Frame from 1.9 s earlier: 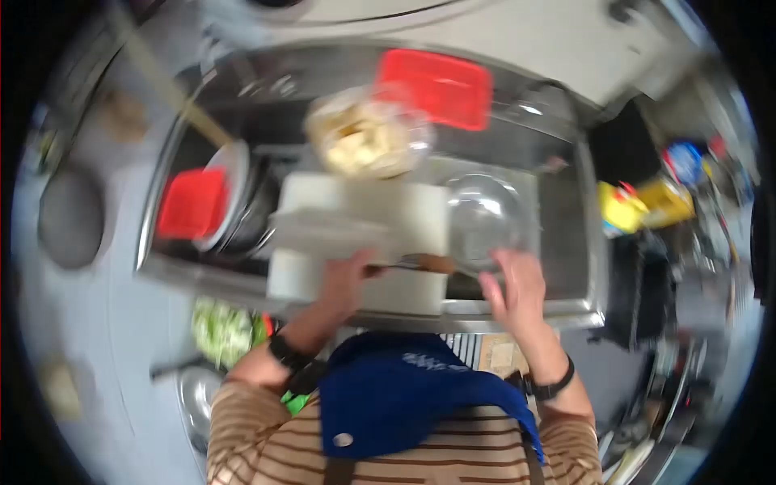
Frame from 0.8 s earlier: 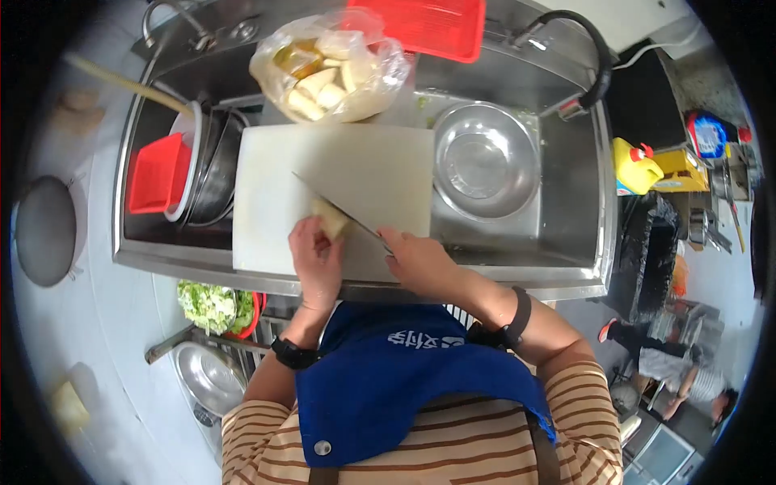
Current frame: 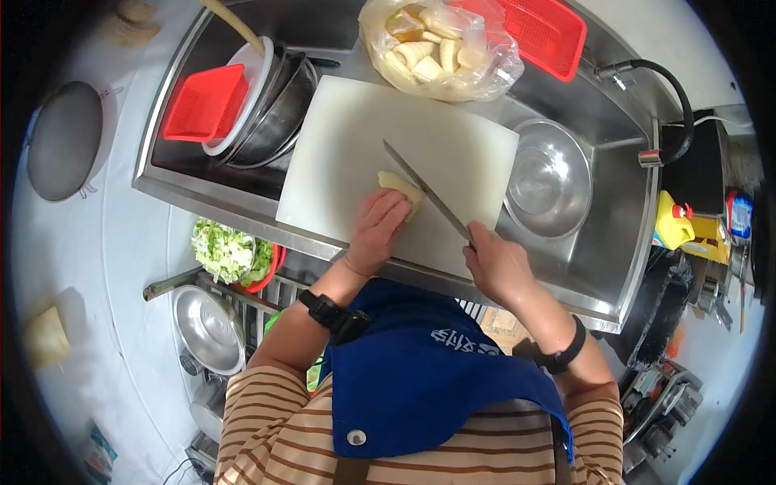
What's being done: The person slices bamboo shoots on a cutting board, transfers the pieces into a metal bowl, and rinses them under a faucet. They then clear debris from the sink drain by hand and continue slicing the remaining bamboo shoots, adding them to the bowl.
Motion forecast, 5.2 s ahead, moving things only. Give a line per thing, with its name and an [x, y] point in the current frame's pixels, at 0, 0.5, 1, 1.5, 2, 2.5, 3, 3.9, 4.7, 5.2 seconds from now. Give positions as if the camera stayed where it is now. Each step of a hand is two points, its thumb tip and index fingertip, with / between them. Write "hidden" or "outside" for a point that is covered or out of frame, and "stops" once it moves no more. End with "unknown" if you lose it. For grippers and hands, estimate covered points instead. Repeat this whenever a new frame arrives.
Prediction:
cleaver with wooden handle: [429, 194] [436, 225] [457, 187] [433, 204] [425, 203] [431, 211] [418, 206] [430, 211] [420, 205] [416, 203]
pale bamboo shoot chunk: [403, 190] [398, 188] [424, 177] [400, 186] [398, 185] [397, 187] [397, 190] [404, 191] [403, 188] hidden
left hand: [400, 218]/[409, 203] [402, 216]/[410, 199] [423, 204]/[432, 180] [405, 218]/[416, 201] [406, 217]/[415, 200] [405, 217]/[412, 201] stops
right hand: [468, 253]/[474, 237] [475, 272]/[482, 264] [485, 257]/[493, 243] [468, 254]/[476, 249] [469, 254]/[473, 245] [466, 259]/[474, 251] [457, 259]/[467, 252] [466, 274]/[478, 269] [450, 262]/[460, 258] [446, 265]/[458, 258]

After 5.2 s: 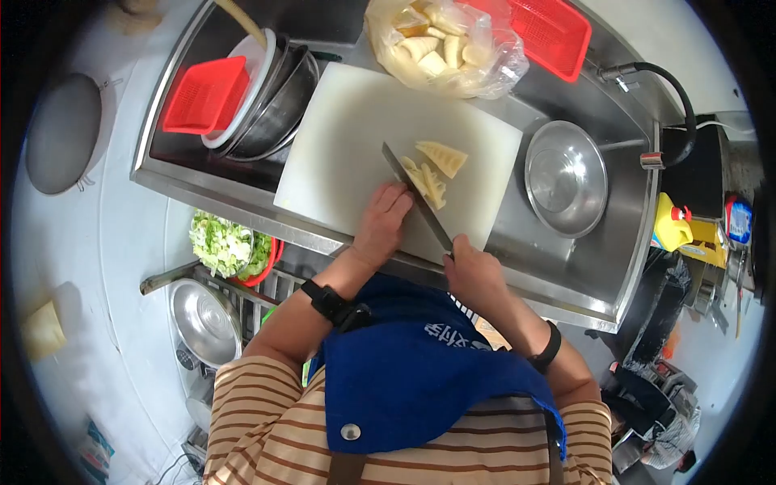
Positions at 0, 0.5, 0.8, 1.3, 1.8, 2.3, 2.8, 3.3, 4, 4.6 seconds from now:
cleaver with wooden handle: [418, 199] [502, 179] [461, 208] [455, 181] [420, 208] [421, 214] [416, 202] [419, 221] [417, 205] [415, 214]
ridged bamboo shoot wedge: [445, 158] [449, 165] [371, 117] [383, 181] [386, 191] stops
bunch of thin bamboo shoot slices: [428, 183] [428, 183] [428, 183] [458, 164] stops
left hand: [401, 212]/[413, 199] [450, 165]/[455, 148] [378, 122]/[379, 110] [377, 197]/[379, 178] [395, 218]/[394, 204] [400, 218]/[410, 202] [395, 220]/[406, 205] [394, 219]/[404, 204] [386, 221]/[400, 205] [385, 220]/[399, 206]
right hand: [447, 261]/[459, 255] [513, 250]/[527, 244] [489, 270]/[503, 260] [475, 243]/[488, 237] [455, 265]/[467, 257] [458, 272]/[464, 268] [453, 266]/[458, 258] [444, 272]/[455, 266] [444, 268]/[458, 263] [443, 279]/[457, 272]

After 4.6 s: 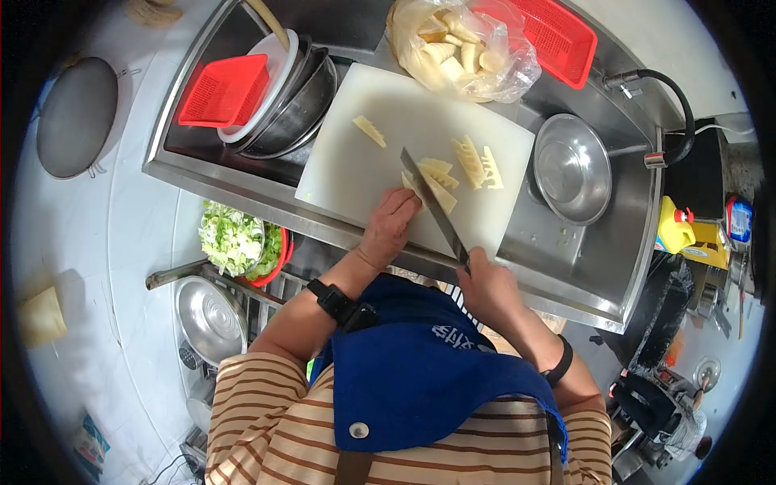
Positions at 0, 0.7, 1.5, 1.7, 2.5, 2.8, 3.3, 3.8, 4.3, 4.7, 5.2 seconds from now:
cleaver with wooden handle: [435, 209] [490, 181] [502, 213] [564, 228] [635, 236] [634, 224] [565, 225] [460, 211] [389, 234] [370, 242] [391, 251]
large stainless steel bowl: [572, 170] [572, 170] [572, 170] [572, 170] [589, 180] [622, 210] [563, 221] [495, 208] [452, 199] [435, 207] [458, 205]
bunch of thin bamboo shoot slices: [477, 162] [477, 162] [468, 169] [459, 177] [413, 171] stops
left hand: [406, 214]/[420, 201] [379, 148]/[373, 126] [486, 250]/[510, 206] [477, 213]/[478, 163] [551, 206]/[551, 201] [575, 226]/[568, 222] [476, 287]/[464, 264] [397, 311]/[390, 289] [406, 348]/[391, 330] [413, 362]/[389, 343] [427, 348]/[417, 341]
right hand: [463, 272]/[475, 265] [508, 254]/[517, 241] [526, 248]/[526, 221] [591, 261]/[593, 242] [633, 288]/[641, 263] [636, 268]/[639, 247] [566, 272]/[569, 257] [637, 228]/[636, 220] [571, 179]/[571, 171] [544, 162]/[548, 150] [529, 195]/[525, 194]

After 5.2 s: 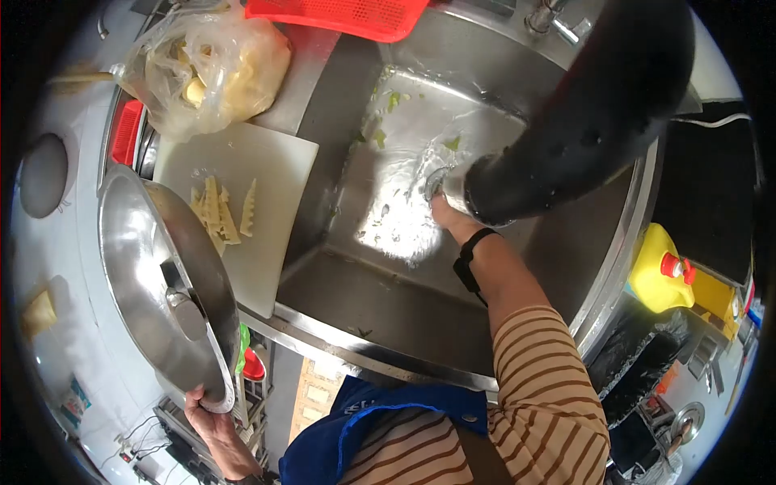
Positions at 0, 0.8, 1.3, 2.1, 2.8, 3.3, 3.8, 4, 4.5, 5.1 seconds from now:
cleaver with wooden handle: [181, 301] [185, 299] [182, 299] [184, 299] [191, 296] [192, 296] [192, 291] [191, 289] [182, 303] [377, 420]
large stainless steel bowl: [169, 286] [171, 287] [170, 288] [169, 287] [172, 285] [172, 283] [170, 284] [163, 289] [175, 272] [175, 265]
left hand: [199, 385]/[194, 376] [203, 385]/[197, 373] [203, 384]/[198, 374] [201, 386]/[196, 372] [202, 385]/[197, 368] [202, 385]/[197, 367] [200, 388]/[194, 368] [196, 389]/[191, 371] [167, 341]/[160, 324] [164, 328]/[161, 310]
right hand: [440, 203]/[440, 200] [448, 207]/[447, 200] [450, 207]/[447, 201] [441, 207]/[444, 202] [444, 200]/[446, 195] [449, 204]/[446, 195] [442, 207]/[446, 209] [454, 207]/[456, 195] [283, 368]/[250, 361] [446, 482]/[455, 480]

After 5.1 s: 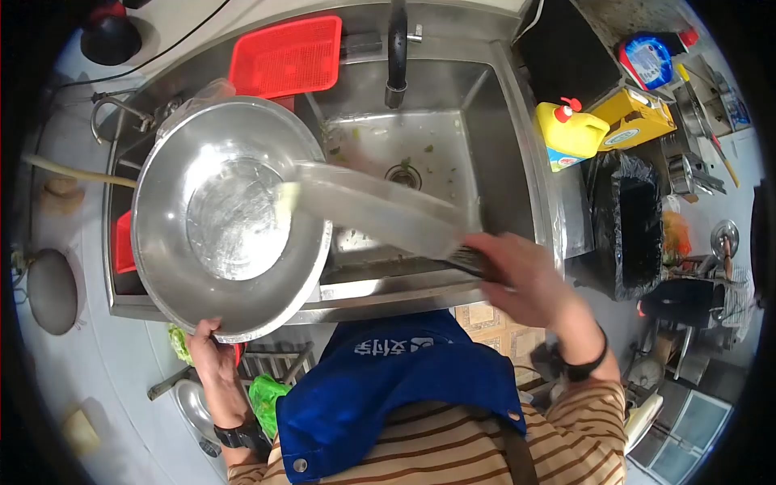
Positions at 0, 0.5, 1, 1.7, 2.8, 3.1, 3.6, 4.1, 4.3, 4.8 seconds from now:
cleaver with wooden handle: [388, 216] [480, 174] [388, 199] [425, 173] [522, 131] [505, 135] [434, 167] [416, 188] [438, 176] [455, 144]
large stainless steel bowl: [233, 218] [256, 214] [278, 225] [277, 220] [408, 179] [408, 202] [392, 192] stops
bunch of thin bamboo shoot slices: [242, 244] [242, 244] [242, 244] [242, 244] [242, 244] [242, 244] [252, 237] [286, 204] [331, 174] [410, 188]
left hand: [215, 320]/[210, 307] [228, 323]/[220, 308] [260, 320]/[253, 308] [247, 312]/[249, 307] [345, 226]/[349, 228] [373, 233]/[373, 233] [259, 240]/[231, 230] [288, 207]/[270, 194] [336, 182]/[323, 166] [303, 239]/[275, 211]
right hand: [488, 283]/[471, 237] [529, 219]/[519, 191] [496, 205]/[462, 191] [525, 216]/[503, 189] [541, 188]/[536, 174] [532, 197]/[529, 179] [480, 226]/[471, 208] [439, 257]/[440, 237] [459, 243]/[460, 227] [470, 201]/[467, 196]

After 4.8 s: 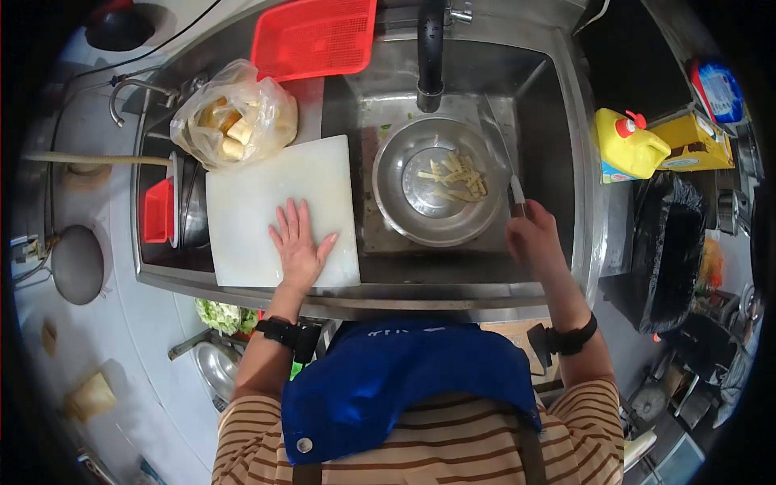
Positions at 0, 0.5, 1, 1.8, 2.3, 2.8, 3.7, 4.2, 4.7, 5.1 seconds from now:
cleaver with wooden handle: [503, 152] [453, 178] [369, 223] [296, 236] [282, 254] [286, 267] [274, 240] [278, 236] [271, 241] [264, 240]
left hand: [330, 233]/[301, 202] [296, 233]/[282, 211] [263, 141]/[268, 131] [258, 255]/[257, 235] [251, 261]/[244, 252] [254, 259]/[246, 249] [265, 249]/[259, 235] stops
right hand: [511, 221]/[509, 212] [482, 247]/[480, 238] [393, 325]/[391, 305] [349, 291]/[341, 257] [326, 298]/[328, 280] [323, 304]/[324, 290] [323, 285]/[314, 260] [324, 277]/[318, 258] [316, 281]/[314, 265] [310, 276]/[310, 264]

